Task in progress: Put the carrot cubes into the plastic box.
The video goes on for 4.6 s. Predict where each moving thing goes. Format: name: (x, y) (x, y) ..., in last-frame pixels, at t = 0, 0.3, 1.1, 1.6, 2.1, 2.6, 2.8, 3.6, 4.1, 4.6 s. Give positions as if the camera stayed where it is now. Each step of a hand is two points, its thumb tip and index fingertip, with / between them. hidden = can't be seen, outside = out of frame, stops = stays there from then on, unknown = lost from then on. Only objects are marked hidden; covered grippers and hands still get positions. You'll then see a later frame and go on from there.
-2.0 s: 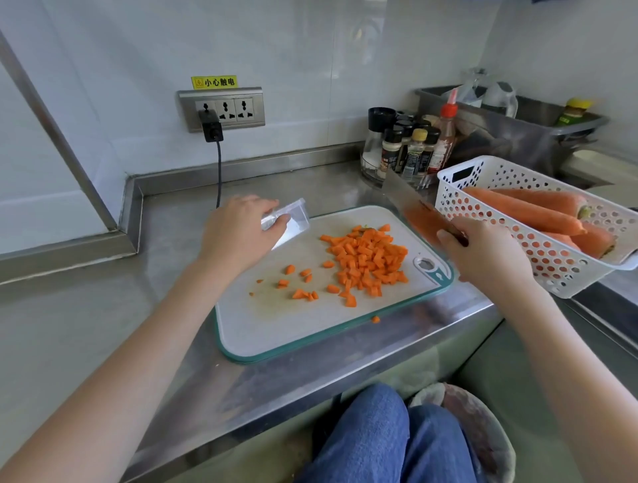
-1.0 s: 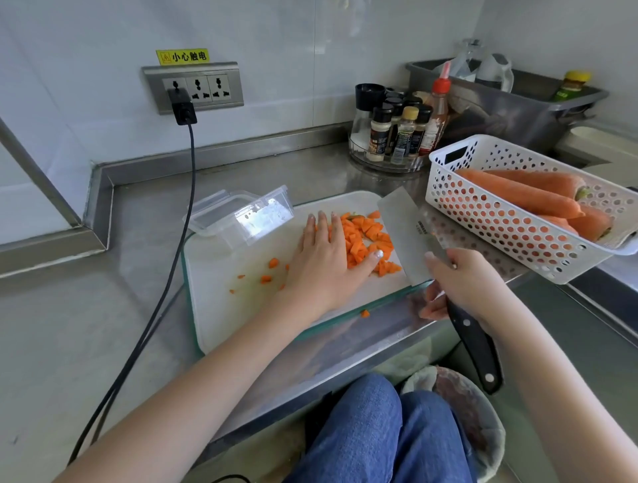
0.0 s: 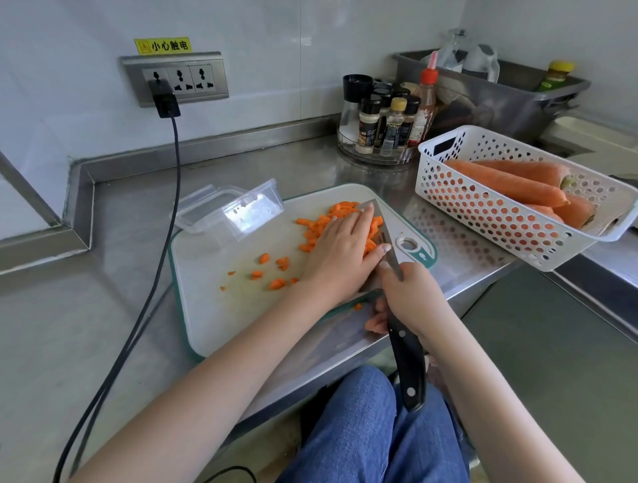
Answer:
cleaver with black handle: (393, 274) (385, 274) (393, 268) (395, 270) (349, 240) (266, 213) (267, 217) (289, 228) (289, 226) (299, 228)
diced carrot cubes: (344, 221) (355, 230) (363, 234) (374, 210) (323, 163) (234, 151) (237, 166) (249, 232) (335, 249) (335, 249)
left hand: (385, 240)/(370, 199) (366, 227)/(368, 214) (359, 225)/(366, 211) (388, 208)/(368, 173) (326, 164)/(315, 134) (248, 145)/(251, 134) (251, 160)/(254, 150) (233, 187)/(243, 193) (207, 206)/(224, 212) (221, 219)/(254, 176)
right hand: (379, 260)/(381, 286) (383, 261)/(385, 283) (392, 257)/(391, 276) (381, 249)/(385, 269) (330, 205)/(331, 229) (248, 185)/(244, 202) (249, 197)/(245, 211) (281, 213)/(279, 233) (284, 213)/(285, 230) (295, 209)/(299, 228)

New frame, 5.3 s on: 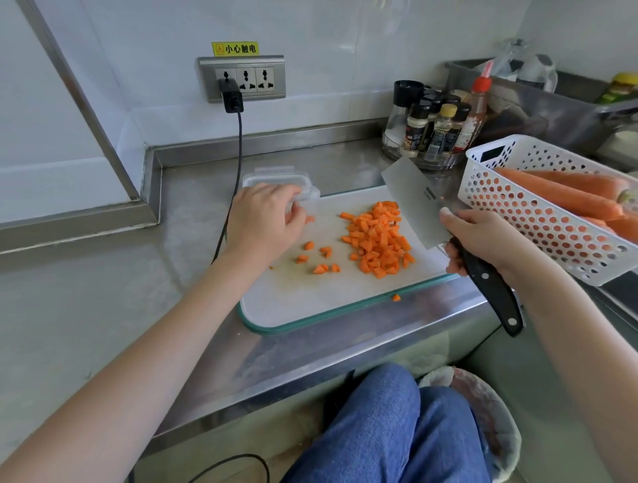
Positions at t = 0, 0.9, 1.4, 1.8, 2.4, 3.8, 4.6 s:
cleaver with black handle: (439, 227) (469, 226) (462, 230) (456, 231) (458, 235) (418, 267) (344, 190)
diced carrot cubes: (378, 239) (378, 239) (378, 239) (378, 239) (378, 239) (406, 208) (329, 131)
carrot scrap with green stem: hidden hidden hidden (381, 202) (405, 200) stops
left hand: (295, 201)/(296, 193) (389, 191)/(394, 193) (395, 207)/(400, 206) (391, 200)/(397, 196) (403, 215)/(405, 211) (413, 207)/(401, 208) (321, 115)/(318, 119)
right hand: (440, 208)/(441, 233) (475, 207)/(466, 232) (464, 211)/(450, 232) (461, 213)/(447, 234) (462, 217)/(449, 237) (413, 234)/(402, 257) (330, 143)/(322, 169)

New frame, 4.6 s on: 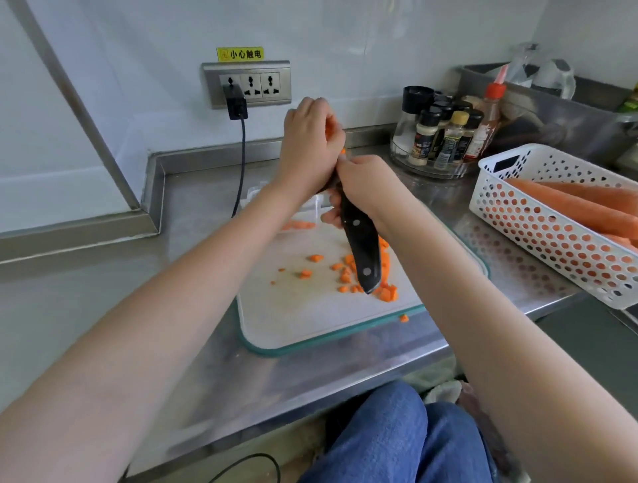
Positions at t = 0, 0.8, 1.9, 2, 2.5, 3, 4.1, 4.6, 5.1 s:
cleaver with black handle: (352, 204) (326, 239) (342, 229) (342, 230) (347, 227) (371, 221) (423, 239) (412, 275) (401, 248)
diced carrot cubes: (337, 144) (295, 206) (286, 242) (286, 242) (286, 242) (286, 242) (382, 257) (392, 239) (378, 194)
left hand: (329, 126)/(326, 129) (296, 193)/(293, 195) (279, 183)/(297, 169) (269, 190)/(291, 187) (294, 205)/(341, 184) (274, 214)/(294, 204) (396, 270)/(359, 214) (400, 231)/(363, 208) (378, 188)/(370, 183)
right hand: (338, 156)/(329, 183) (321, 212)/(315, 237) (342, 206)/(342, 232) (341, 208)/(342, 234) (341, 189)/(338, 225) (375, 184)/(368, 228) (423, 216)/(422, 245) (412, 243)/(409, 277) (396, 211)/(389, 245)

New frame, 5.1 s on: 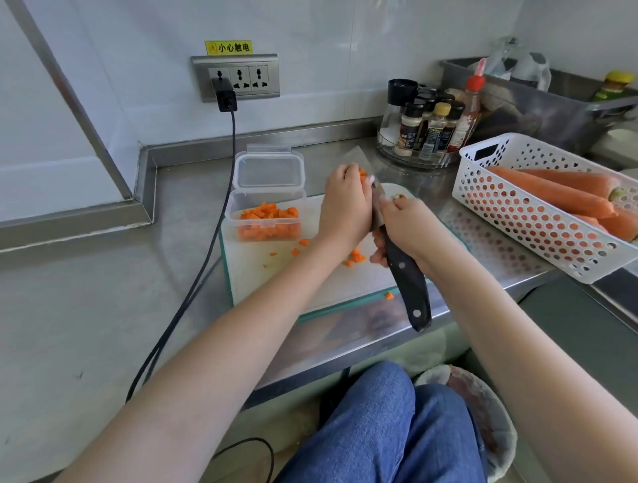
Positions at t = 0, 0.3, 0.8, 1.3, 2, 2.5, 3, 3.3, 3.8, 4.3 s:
cleaver with black handle: (386, 229) (321, 196) (305, 213) (316, 200) (325, 200) (409, 235) (396, 227) (385, 251) (419, 236) (381, 234)
diced carrot cubes: (362, 176) (296, 142) (271, 181) (270, 218) stops
left hand: (364, 173)/(356, 169) (301, 140)/(298, 142) (272, 183)/(270, 181) (253, 153)/(272, 174) (253, 166)/(272, 179) (312, 241)/(312, 222) (279, 283)/(288, 259) (293, 264)/(297, 249) (362, 276)/(359, 260) (322, 280)/(281, 245)
right hand: (381, 194)/(374, 226) (317, 163)/(308, 194) (306, 188)/(296, 214) (321, 179)/(311, 205) (330, 180)/(321, 205) (415, 216)/(403, 245) (394, 202)/(398, 229) (386, 229)/(391, 260) (423, 214)/(415, 247) (382, 210)/(384, 246)

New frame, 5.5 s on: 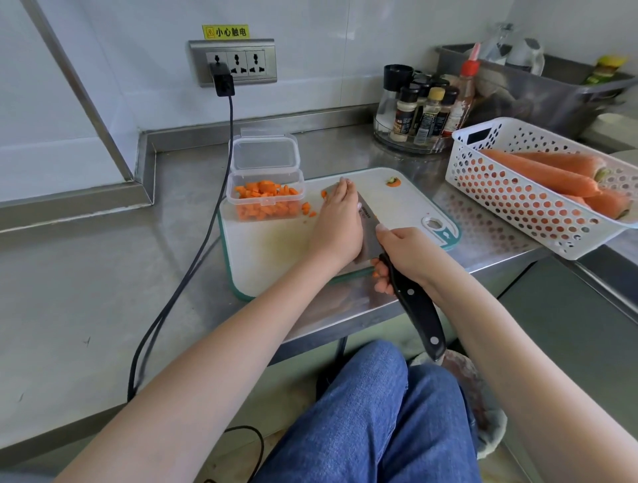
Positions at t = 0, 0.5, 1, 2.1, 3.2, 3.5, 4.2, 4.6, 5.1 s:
cleaver with black handle: (377, 254) (327, 191) (314, 199) (350, 195) (400, 224) (401, 227) (399, 254) (378, 263) (374, 264)
diced carrot cubes: (266, 197) (272, 132) (280, 154) (264, 192) stops
left hand: (350, 202)/(347, 176) (299, 136)/(298, 116) (286, 155)/(288, 160) (248, 178)/(273, 176) (332, 204)/(328, 215) (355, 230)/(361, 221) (323, 257)/(321, 220) (339, 243)/(338, 225) (340, 236)/(342, 219)
right hand: (378, 225)/(375, 255) (324, 161)/(319, 191) (310, 172)/(304, 200) (355, 173)/(353, 206) (407, 204)/(403, 235) (407, 209)/(401, 239) (405, 231)/(402, 263) (385, 240)/(381, 273) (382, 241)/(377, 275)

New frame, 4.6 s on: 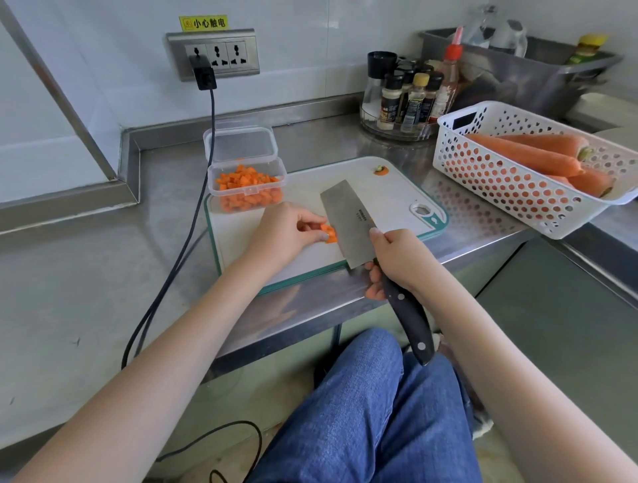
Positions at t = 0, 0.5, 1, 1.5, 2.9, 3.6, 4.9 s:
cleaver with black handle: (367, 251) (363, 252) (363, 250) (368, 236) (385, 223) (378, 220) (384, 221)
left hand: (328, 233)/(327, 215) (328, 225)/(330, 208) (329, 240)/(334, 219) (332, 216)/(339, 203) (334, 234)/(331, 228) (320, 224)/(326, 230) (326, 231)/(325, 231)
right hand: (373, 228)/(370, 260) (370, 229)/(366, 262) (369, 229)/(366, 263) (372, 213)/(365, 245) (391, 201)/(387, 232) (382, 200)/(378, 232) (389, 201)/(384, 231)

